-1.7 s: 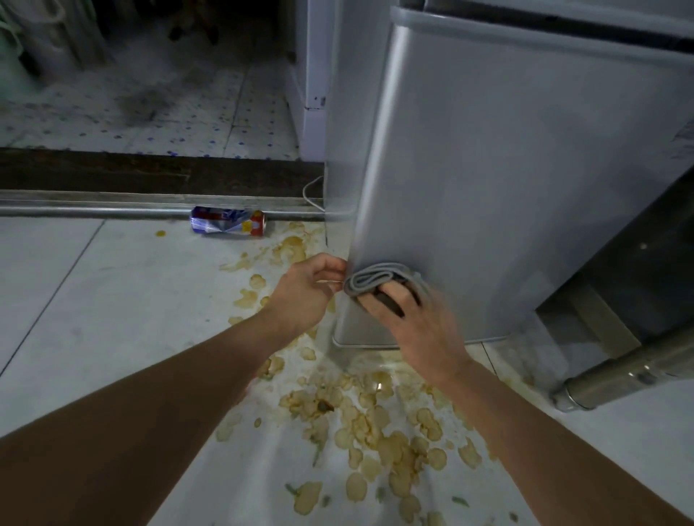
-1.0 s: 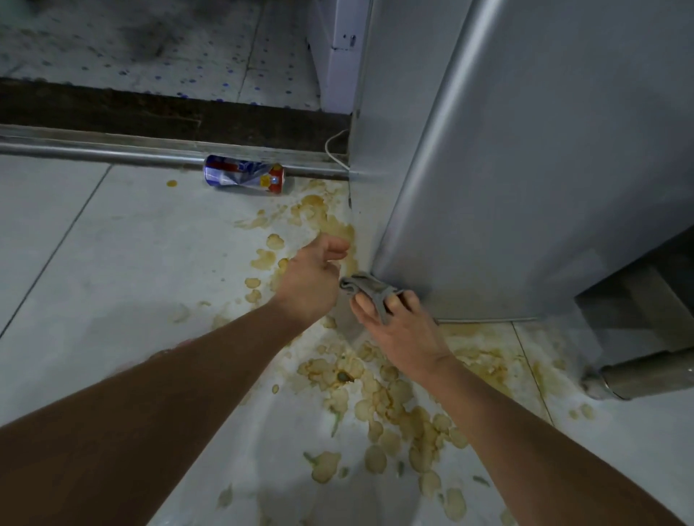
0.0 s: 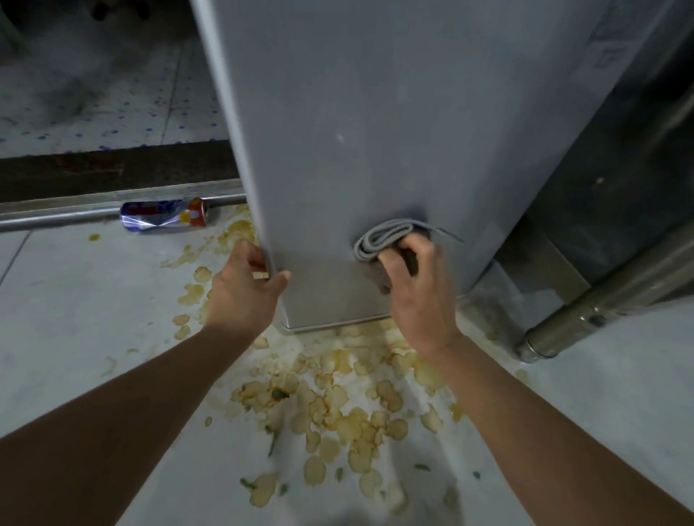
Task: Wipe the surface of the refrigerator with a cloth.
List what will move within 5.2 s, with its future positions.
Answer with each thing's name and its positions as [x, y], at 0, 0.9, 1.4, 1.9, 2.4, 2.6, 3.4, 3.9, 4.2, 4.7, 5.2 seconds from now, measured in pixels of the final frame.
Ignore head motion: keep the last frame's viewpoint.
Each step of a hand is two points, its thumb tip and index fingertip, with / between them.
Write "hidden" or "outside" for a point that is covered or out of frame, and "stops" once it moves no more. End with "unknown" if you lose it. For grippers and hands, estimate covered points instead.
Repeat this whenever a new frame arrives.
gray folded cloth: [390, 243] [493, 221] [470, 284] [468, 285] [411, 298] [462, 292] [390, 291] [426, 295] [415, 300] [351, 318] [302, 326]
left hand: [285, 265]/[269, 260] [287, 267]/[268, 259] [286, 271]/[270, 266] [280, 283]/[270, 281] [280, 283]/[270, 283] [279, 285]/[270, 283] [276, 288]/[274, 291] [277, 289]/[274, 289] [279, 290]/[277, 290] [267, 296]/[282, 292] [261, 299]/[281, 286]
right hand: [375, 263]/[375, 250] [477, 242]/[506, 222] [464, 288]/[495, 271] [451, 294]/[486, 288] [390, 311]/[422, 296] [456, 293]/[485, 285] [375, 301]/[398, 288] [417, 304]/[441, 291] [401, 310]/[431, 297] [351, 323]/[379, 311] [296, 331]/[322, 321]

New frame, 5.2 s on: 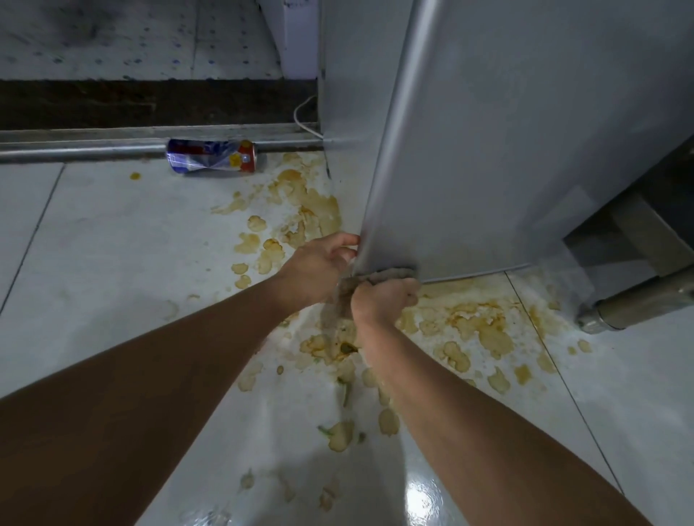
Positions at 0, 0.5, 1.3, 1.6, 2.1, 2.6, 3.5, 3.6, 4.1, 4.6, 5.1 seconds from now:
gray folded cloth: [371, 282] [398, 279] [510, 268] [520, 270] [526, 266] [538, 260] [634, 181] [660, 158] outside outside outside
left hand: [347, 249]/[364, 238] [351, 256]/[363, 242] [380, 240]/[354, 242] [380, 241]/[357, 241] [411, 247]/[377, 240] [611, 209]/[584, 207] [664, 159]/[640, 164] outside outside unknown
right hand: [366, 287]/[391, 278] [392, 278]/[430, 277] [520, 259]/[548, 268] [533, 260]/[539, 260] [540, 255]/[553, 249] [547, 254]/[550, 242] [659, 161]/[652, 141] [680, 143]/[678, 117] outside outside unknown

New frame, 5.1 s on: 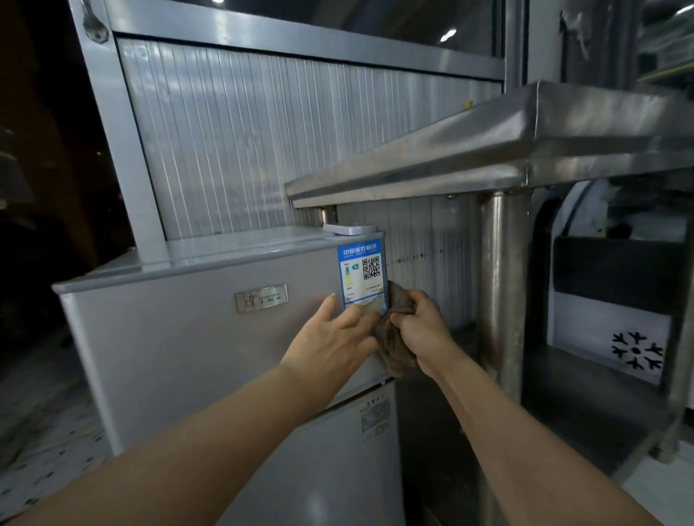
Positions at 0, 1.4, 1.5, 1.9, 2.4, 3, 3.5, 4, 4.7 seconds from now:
gray folded cloth: [394, 328] [273, 245] [241, 252] [168, 263] [61, 286] outside outside [51, 169] [78, 207]
left hand: [345, 359]/[375, 328] [128, 332]/[155, 269] [110, 336]/[132, 272] [101, 355]/[78, 263] outside outside outside outside [25, 203]/[62, 193]
right hand: [392, 311]/[391, 292] [278, 274]/[263, 239] [251, 276]/[229, 246] [179, 296]/[162, 256] [41, 347]/[26, 315] outside outside [46, 161]/[87, 162] [62, 210]/[89, 205]

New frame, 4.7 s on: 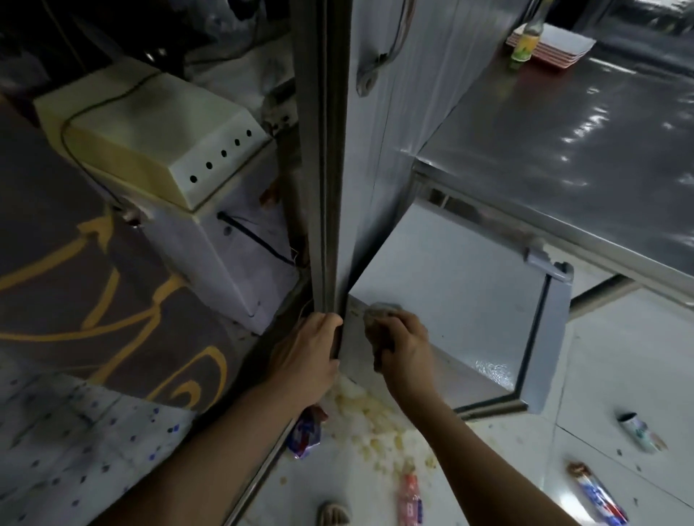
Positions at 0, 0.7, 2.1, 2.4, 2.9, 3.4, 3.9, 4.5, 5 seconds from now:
gray folded cloth: [378, 328] [376, 295] hidden [493, 412] [489, 390] [436, 353] [401, 337] [370, 331] [353, 326]
left hand: [339, 353]/[343, 318] [337, 337]/[348, 307] [397, 343]/[406, 326] [407, 341]/[408, 324] [372, 324]/[382, 315] [366, 331]/[375, 317] [359, 335]/[361, 312] [343, 333]/[351, 315] [329, 342]/[332, 337]
right hand: [383, 342]/[378, 317] [380, 317]/[378, 302] unknown

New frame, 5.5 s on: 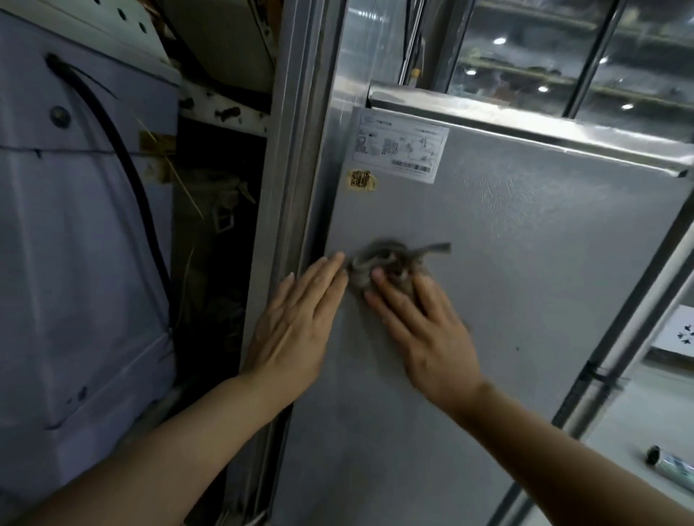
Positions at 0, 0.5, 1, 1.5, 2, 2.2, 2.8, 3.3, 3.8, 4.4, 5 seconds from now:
gray folded cloth: [386, 267] [485, 261] [619, 265] [615, 303] [527, 325] [451, 363] [381, 359] [329, 370] [312, 370] [370, 403] [451, 449]
left hand: [310, 340]/[337, 272] [335, 348]/[349, 273] [391, 363]/[439, 307] [356, 418]/[398, 345] [359, 411]/[399, 343] [327, 414]/[363, 342] [308, 410]/[342, 349] [270, 408]/[295, 344] [250, 438]/[272, 371] [294, 443]/[326, 376] [342, 446]/[388, 385]
right hand: [397, 318]/[376, 283] [497, 321]/[475, 280] [598, 333]/[605, 272] [587, 361]/[600, 305] [527, 381]/[514, 332] [464, 426]/[437, 378] [412, 415]/[377, 373] [367, 418]/[332, 384] [342, 426]/[307, 389] [400, 462]/[367, 418] [471, 492]/[445, 461]

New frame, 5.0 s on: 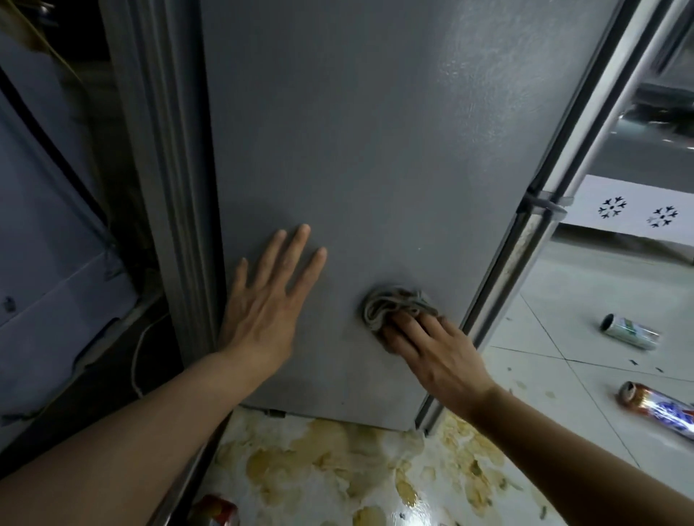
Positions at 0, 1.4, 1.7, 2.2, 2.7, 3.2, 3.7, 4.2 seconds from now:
gray folded cloth: [393, 307] [415, 276] [332, 343] [296, 339] [263, 323] [234, 305] [253, 397] [287, 364]
left hand: [280, 316]/[312, 240] [277, 363]/[312, 294] [255, 359]/[288, 287] [234, 362]/[257, 289] [211, 361]/[228, 293] [182, 397]/[197, 350] [190, 409]/[209, 354] [218, 390]/[250, 343]
right hand: [409, 340]/[388, 320] [410, 306]/[409, 288] [345, 367]/[327, 354] [311, 359]/[296, 351] [274, 341]/[262, 329] [240, 336]/[229, 320] [265, 425]/[242, 410] [299, 387]/[282, 376]

